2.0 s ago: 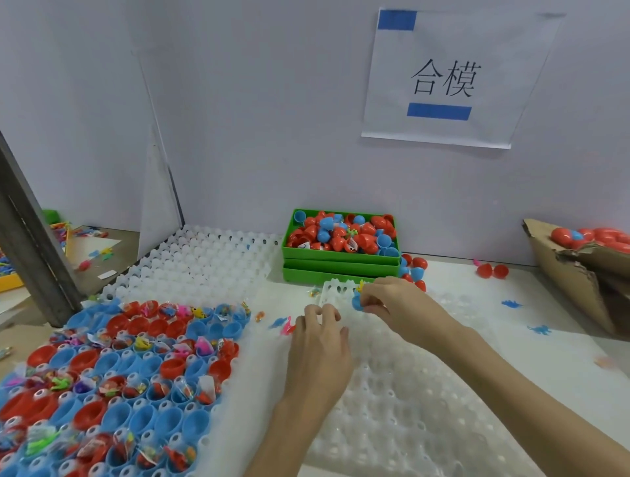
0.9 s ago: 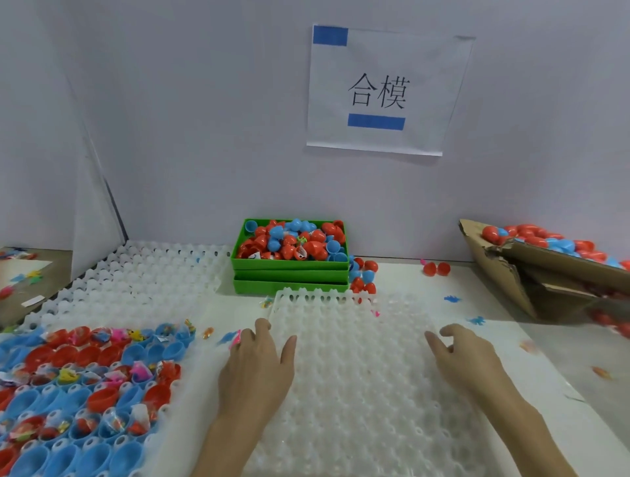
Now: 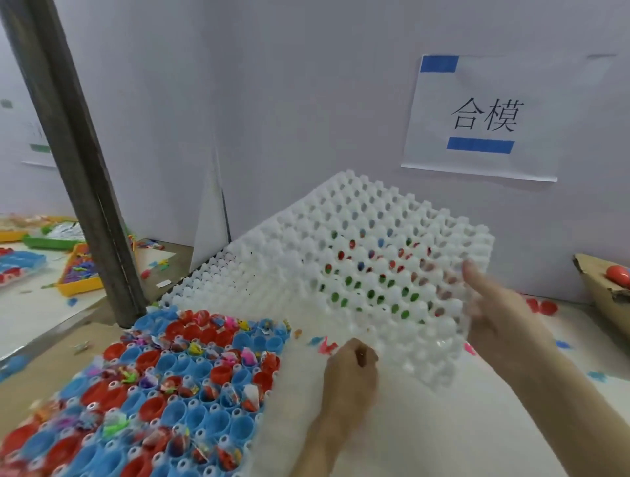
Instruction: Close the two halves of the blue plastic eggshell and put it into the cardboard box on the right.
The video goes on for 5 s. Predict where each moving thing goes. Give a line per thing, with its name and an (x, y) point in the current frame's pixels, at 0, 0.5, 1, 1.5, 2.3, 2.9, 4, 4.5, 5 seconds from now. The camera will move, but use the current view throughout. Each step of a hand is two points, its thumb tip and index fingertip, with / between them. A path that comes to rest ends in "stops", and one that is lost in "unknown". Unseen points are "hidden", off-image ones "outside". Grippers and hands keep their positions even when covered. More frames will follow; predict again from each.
empty white egg tray: (366, 268) (250, 257) (252, 280) stops
tray of red and blue eggshells: (172, 395) (172, 395) (172, 395) (163, 406) (386, 408) (456, 392) (465, 392) stops
right hand: (462, 266)/(435, 274) (304, 228)/(304, 232) (370, 293)/(362, 284) (271, 432)/(259, 435) (516, 441)/(499, 434) (591, 419)/(569, 411) (510, 363)/(493, 362) (466, 366)/(457, 339) (438, 372)/(432, 350)

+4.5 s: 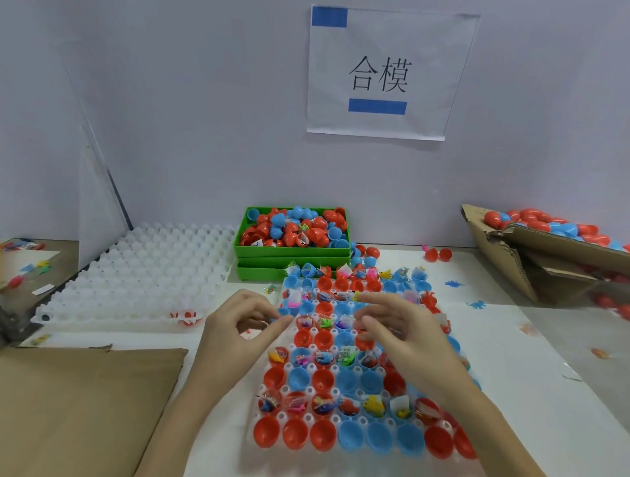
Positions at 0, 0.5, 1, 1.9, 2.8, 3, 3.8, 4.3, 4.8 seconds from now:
left hand: (289, 321)/(280, 323) (318, 336)/(309, 321) (331, 336)/(323, 299) (320, 327)/(323, 297) (321, 331)/(326, 311) (328, 336)/(326, 308) (323, 331)/(327, 305) (326, 336)/(322, 320) (328, 338)/(319, 330)
right hand: (366, 318)/(357, 294) (339, 329)/(333, 310) (338, 321)/(341, 310) (342, 326)/(329, 303) (332, 330)/(333, 308) (333, 332)/(332, 309) (337, 323)/(331, 301) (335, 327)/(329, 305) (342, 322)/(335, 306)

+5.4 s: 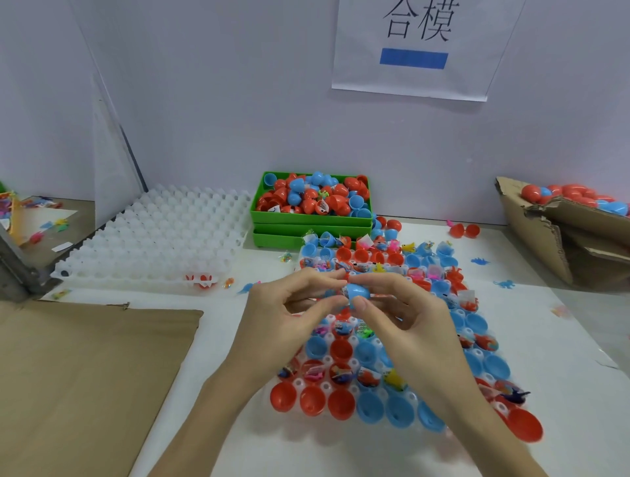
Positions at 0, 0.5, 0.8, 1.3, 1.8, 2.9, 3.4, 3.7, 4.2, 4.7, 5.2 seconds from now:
blue eggshell with pink toy: (351, 293) (348, 294) (357, 288) (358, 292) (359, 288) (352, 297) (351, 308) (348, 307) (348, 297) (362, 302) (359, 290)
left hand: (345, 299)/(346, 280) (344, 296)/(342, 276) (347, 303)/(350, 267) (348, 309)/(347, 271) (352, 305)/(345, 265) (358, 304)/(360, 266) (372, 318)/(365, 286) (367, 300)/(362, 285) (356, 287)/(367, 272) (351, 289)/(361, 292) (345, 286)/(349, 280)
right hand: (354, 300)/(351, 280) (351, 301)/(351, 282) (362, 295)/(361, 270) (365, 301)/(358, 278) (365, 297)/(360, 266) (355, 311)/(336, 277) (359, 301)/(323, 287) (360, 300)/(323, 284) (359, 298)/(337, 271) (341, 313)/(353, 272) (337, 314)/(358, 251)

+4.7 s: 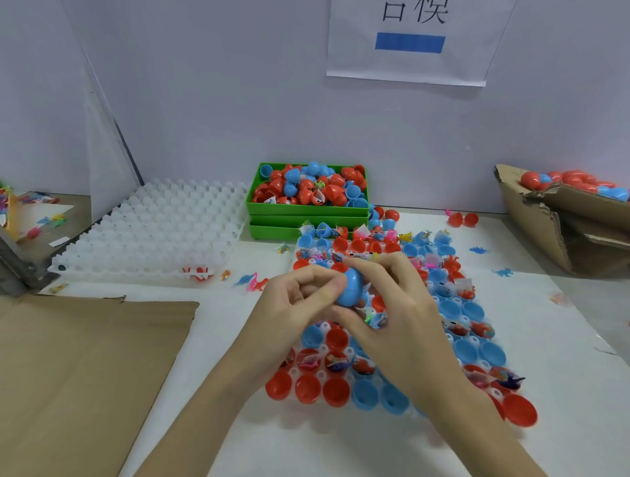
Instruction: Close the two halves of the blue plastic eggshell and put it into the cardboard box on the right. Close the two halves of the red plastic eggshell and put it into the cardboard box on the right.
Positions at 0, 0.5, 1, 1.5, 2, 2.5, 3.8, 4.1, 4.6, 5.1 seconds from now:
blue eggshell with pink toy: (349, 287) (346, 277) (293, 171) (401, 243) (545, 174) (540, 177) stops
red plastic eggshell: hidden hidden (302, 260) (302, 260) (302, 260) (301, 263) (358, 261) (358, 261) (359, 266) (367, 259)
left hand: (344, 277)/(355, 280) (338, 274)/(343, 269) (290, 165)/(285, 169) (394, 243)/(395, 225) (292, 238)/(301, 240) (299, 266)/(303, 266) (353, 277)/(351, 247) (358, 265)/(356, 254) (355, 272)/(363, 247) (356, 267)/(364, 243)
right hand: (334, 302)/(347, 260) (331, 302)/(352, 239) (376, 276)/(369, 261) (386, 260)/(395, 219) (503, 178)/(497, 179) (431, 258)/(414, 260) (377, 263)/(371, 251) (370, 268)/(368, 256) (357, 282)/(361, 257) (370, 273)/(367, 251)

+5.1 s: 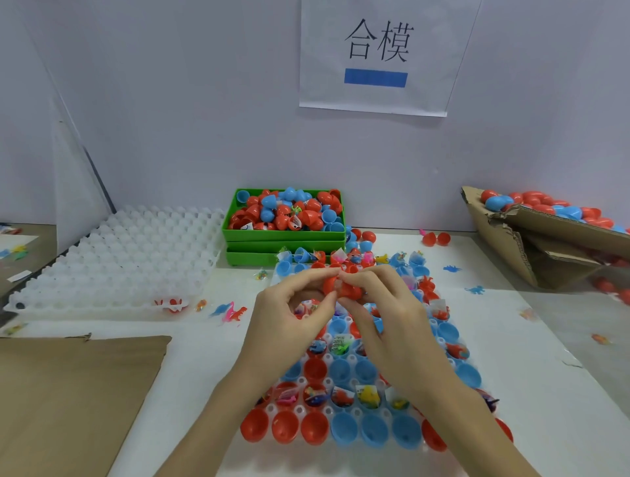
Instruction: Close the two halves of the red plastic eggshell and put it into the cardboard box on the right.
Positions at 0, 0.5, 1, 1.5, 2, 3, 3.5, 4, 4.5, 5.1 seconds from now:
red plastic eggshell: (342, 287) (345, 287) (343, 281) (343, 276) (345, 280) (359, 281) (349, 286) (351, 291) (347, 285) (352, 294)
left hand: (332, 295)/(339, 270) (335, 290)/(340, 269) (338, 286)/(332, 267) (340, 294)/(332, 265) (341, 297)/(335, 267) (359, 294)/(349, 271) (347, 289)/(347, 252) (362, 299)/(351, 264) (348, 289)/(350, 260) (345, 290)/(347, 279)
right hand: (346, 300)/(342, 278) (341, 299)/(346, 275) (346, 296)/(350, 263) (357, 293)/(353, 254) (361, 284)/(354, 258) (355, 295)/(366, 259) (346, 297)/(323, 269) (354, 295)/(312, 281) (354, 289)/(317, 275) (336, 307)/(348, 272)

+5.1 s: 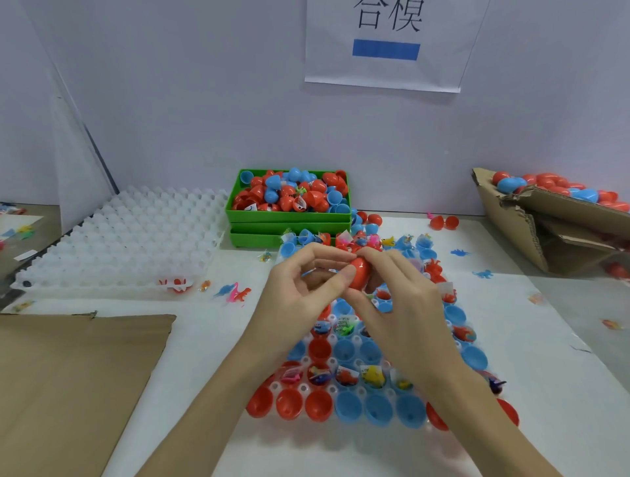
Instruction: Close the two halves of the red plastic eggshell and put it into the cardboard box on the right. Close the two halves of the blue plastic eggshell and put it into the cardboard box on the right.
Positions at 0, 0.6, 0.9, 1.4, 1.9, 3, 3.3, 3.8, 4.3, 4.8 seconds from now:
red plastic eggshell: (358, 273) (344, 274) (345, 277) (416, 219) hidden hidden hidden hidden hidden hidden
blue eggshell with green toy: (287, 245) (287, 245) (287, 245) (287, 245) (287, 245) (268, 251) (270, 243) (270, 249) (287, 237) (355, 263)
left hand: (351, 269)/(354, 259) (339, 259)/(345, 269) (341, 265)/(340, 274) (275, 233)/(294, 254) (285, 246)/(302, 253) (251, 247)/(251, 248) (283, 238)/(263, 262) (277, 248)/(269, 253) (294, 247)/(288, 230) (348, 279)/(352, 246)
right hand: (342, 286)/(354, 252) (339, 286)/(345, 253) (340, 289)/(342, 259) (412, 223)/(407, 214) (481, 195)/(464, 190) (400, 266)/(380, 264) (405, 264)/(388, 262) (404, 264)/(385, 261) (394, 265)/(375, 261) (362, 266)/(359, 246)

